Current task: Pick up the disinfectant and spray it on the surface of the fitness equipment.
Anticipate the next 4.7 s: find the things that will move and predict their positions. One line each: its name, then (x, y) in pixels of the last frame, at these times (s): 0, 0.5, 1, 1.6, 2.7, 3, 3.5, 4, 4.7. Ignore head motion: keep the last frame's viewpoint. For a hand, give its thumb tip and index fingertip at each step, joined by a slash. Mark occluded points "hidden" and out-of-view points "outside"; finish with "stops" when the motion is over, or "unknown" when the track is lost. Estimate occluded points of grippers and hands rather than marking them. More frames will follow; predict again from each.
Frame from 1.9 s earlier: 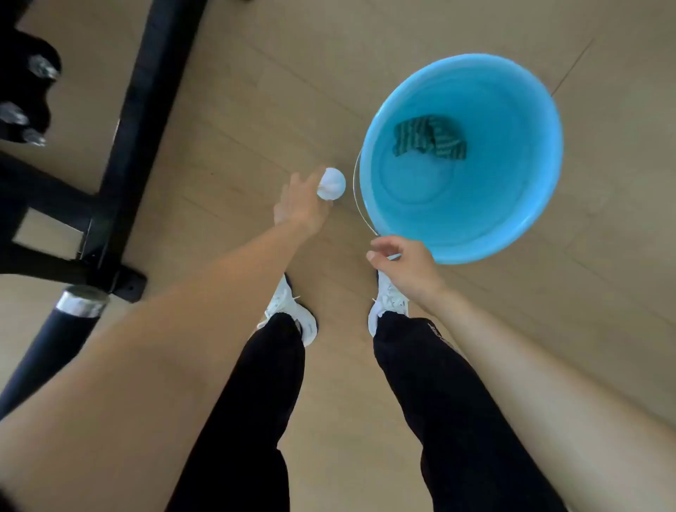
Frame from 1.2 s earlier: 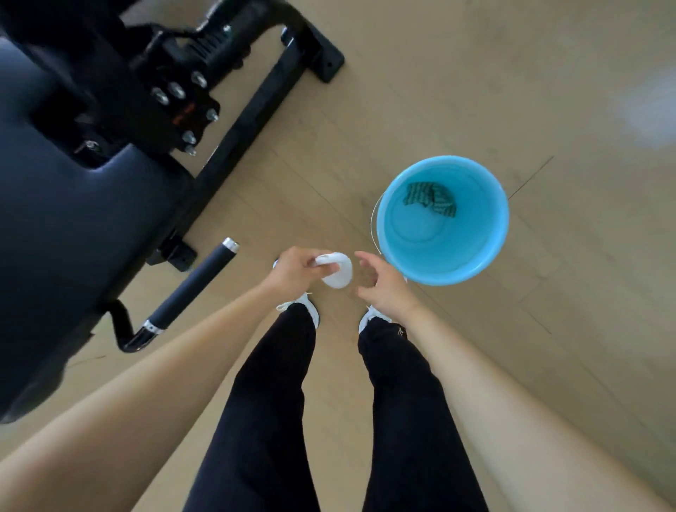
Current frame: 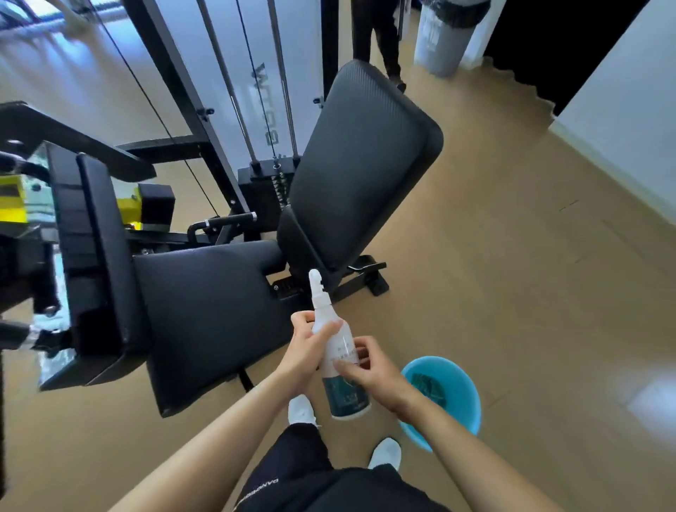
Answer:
white and teal disinfectant spray bottle: (338, 357) (272, 308) (302, 267) (337, 232) (311, 276) (307, 287) (300, 297) (262, 289) (255, 304)
left hand: (341, 321)/(322, 317) (261, 268)/(264, 275) (293, 224)/(291, 233) (323, 180)/(326, 191) (287, 234)/(300, 245) (283, 249)/(297, 259) (274, 264)/(287, 273) (230, 258)/(241, 266) (213, 287)/(224, 293)
right hand: (331, 366)/(345, 345) (265, 343)/(281, 317) (297, 311)/(310, 267) (330, 273)/(353, 234) (308, 305)/(322, 268) (306, 311)/(316, 279) (302, 317)/(309, 290) (264, 301)/(267, 288) (271, 320)/(265, 303)

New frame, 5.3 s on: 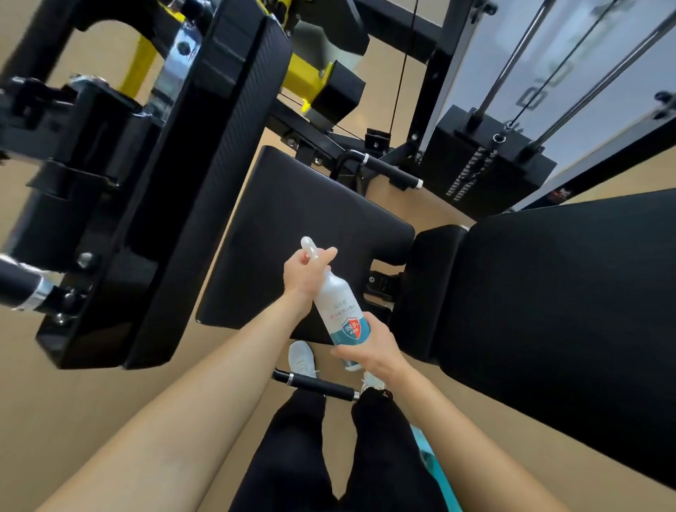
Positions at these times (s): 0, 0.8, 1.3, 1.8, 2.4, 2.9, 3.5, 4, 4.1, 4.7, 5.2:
white and teal disinfectant spray bottle: (338, 306) (339, 282) (312, 304) (292, 340) (287, 353) (278, 356) (321, 362) (350, 313) (353, 295) (382, 241) (380, 214)
left hand: (332, 251)/(327, 257) (337, 234)/(331, 234) (290, 252)/(296, 264) (267, 298)/(272, 307) (273, 318)/(263, 317) (276, 324)/(259, 320) (317, 323)/(304, 319) (365, 301)/(354, 299) (373, 302)/(360, 298) (392, 269)/(366, 229) (387, 234)/(372, 218)
right hand: (329, 347)/(345, 320) (333, 318)/(350, 293) (313, 340)/(327, 312) (299, 375)/(309, 344) (290, 387)/(298, 358) (277, 389)/(286, 365) (318, 395)/(326, 372) (341, 354)/(349, 331) (350, 333)/(356, 315) (380, 209)/(386, 209) (382, 184)/(388, 181)

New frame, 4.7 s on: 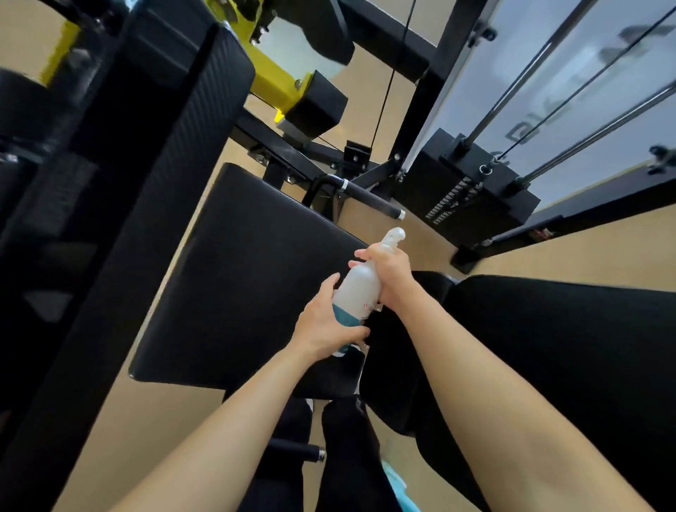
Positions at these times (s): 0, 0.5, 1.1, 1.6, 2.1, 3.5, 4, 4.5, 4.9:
white and teal disinfectant spray bottle: (359, 292) (358, 256) (370, 256) (362, 268) (322, 364) outside outside outside outside
left hand: (370, 331)/(342, 276) (365, 285)/(349, 262) (374, 283)/(360, 254) (368, 299)/(353, 269) (313, 400)/(310, 381) outside outside outside outside
right hand: (358, 255)/(365, 253) (362, 221)/(368, 216) (380, 215)/(388, 220) (371, 219)/(379, 225) (335, 301)/(340, 305) (232, 498)/(249, 488) (274, 495)/(283, 497) outside outside

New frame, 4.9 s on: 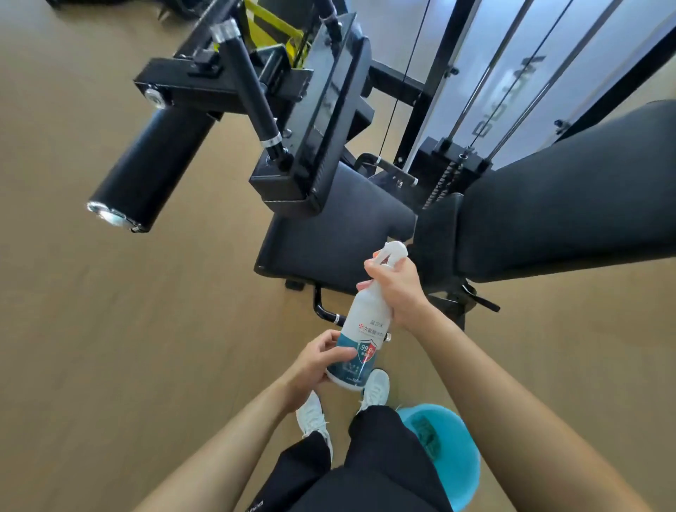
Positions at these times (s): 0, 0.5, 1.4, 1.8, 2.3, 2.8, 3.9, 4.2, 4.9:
white and teal disinfectant spray bottle: (367, 321) (365, 296) (443, 160) (446, 128) (388, 138) (395, 130) (413, 125) (425, 176) (236, 298)
left hand: (357, 354)/(353, 346) (270, 208)/(254, 200) (305, 161)/(257, 169) (300, 168)/(262, 172) (308, 170)/(263, 174) (306, 177)/(264, 173) (307, 174)/(267, 170) (308, 173)/(269, 172) (259, 312)/(230, 260)
right hand: (366, 263)/(374, 262) (339, 227)/(344, 223) (410, 98)/(418, 110) (407, 75)/(417, 87) (301, 93)/(323, 100) (323, 72)/(344, 85) (380, 67)/(390, 73) (385, 126)/(398, 142) (182, 230)/(200, 242)

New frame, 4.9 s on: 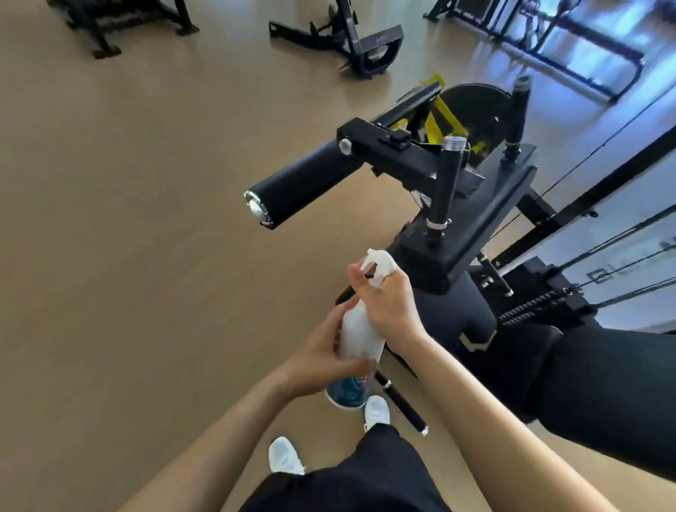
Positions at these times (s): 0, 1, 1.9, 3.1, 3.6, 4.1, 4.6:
white and teal disinfectant spray bottle: (360, 338) (240, 201) (228, 177) (271, 116) (266, 129) (258, 117) (242, 120)
left hand: (373, 360)/(364, 303) (241, 158)/(238, 172) (253, 152)/(249, 163) (306, 106)/(311, 130) (331, 123)/(340, 128) (336, 133)/(356, 142) (326, 124)/(347, 136)
right hand: (350, 266)/(356, 280) (232, 222)/(245, 206) (198, 177)/(229, 175) (299, 111)/(301, 114) (296, 125)/(294, 132) (291, 131)/(282, 129) (263, 135)/(254, 137)

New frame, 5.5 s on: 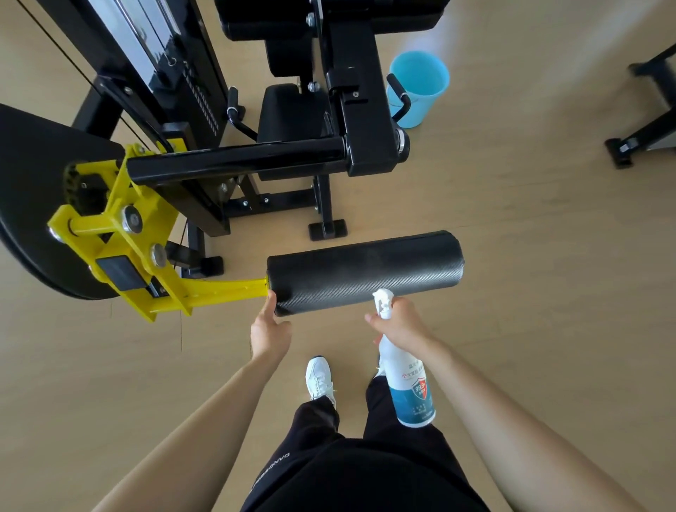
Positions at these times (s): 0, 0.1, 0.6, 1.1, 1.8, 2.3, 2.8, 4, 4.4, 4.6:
white and teal disinfectant spray bottle: (402, 365) (409, 363) (442, 368) (427, 368) (408, 370) (436, 359) (391, 369) (402, 368) (451, 358) (487, 346)
left hand: (278, 324)/(268, 290) (282, 339)/(276, 305) (276, 303)/(255, 275) (277, 337)/(269, 311) (281, 336)/(271, 301) (293, 306)/(275, 271) (281, 328)/(268, 296) (285, 312)/(265, 282) (292, 359)/(287, 322) (325, 357)/(322, 334)
right hand: (367, 315)/(384, 322) (378, 312)/(391, 318) (427, 313)/(441, 320) (398, 314)/(410, 320) (370, 320)/(384, 327) (428, 301)/(440, 313) (349, 324)/(363, 326) (365, 318)/(380, 323) (416, 306)/(427, 312) (454, 293)/(468, 300)

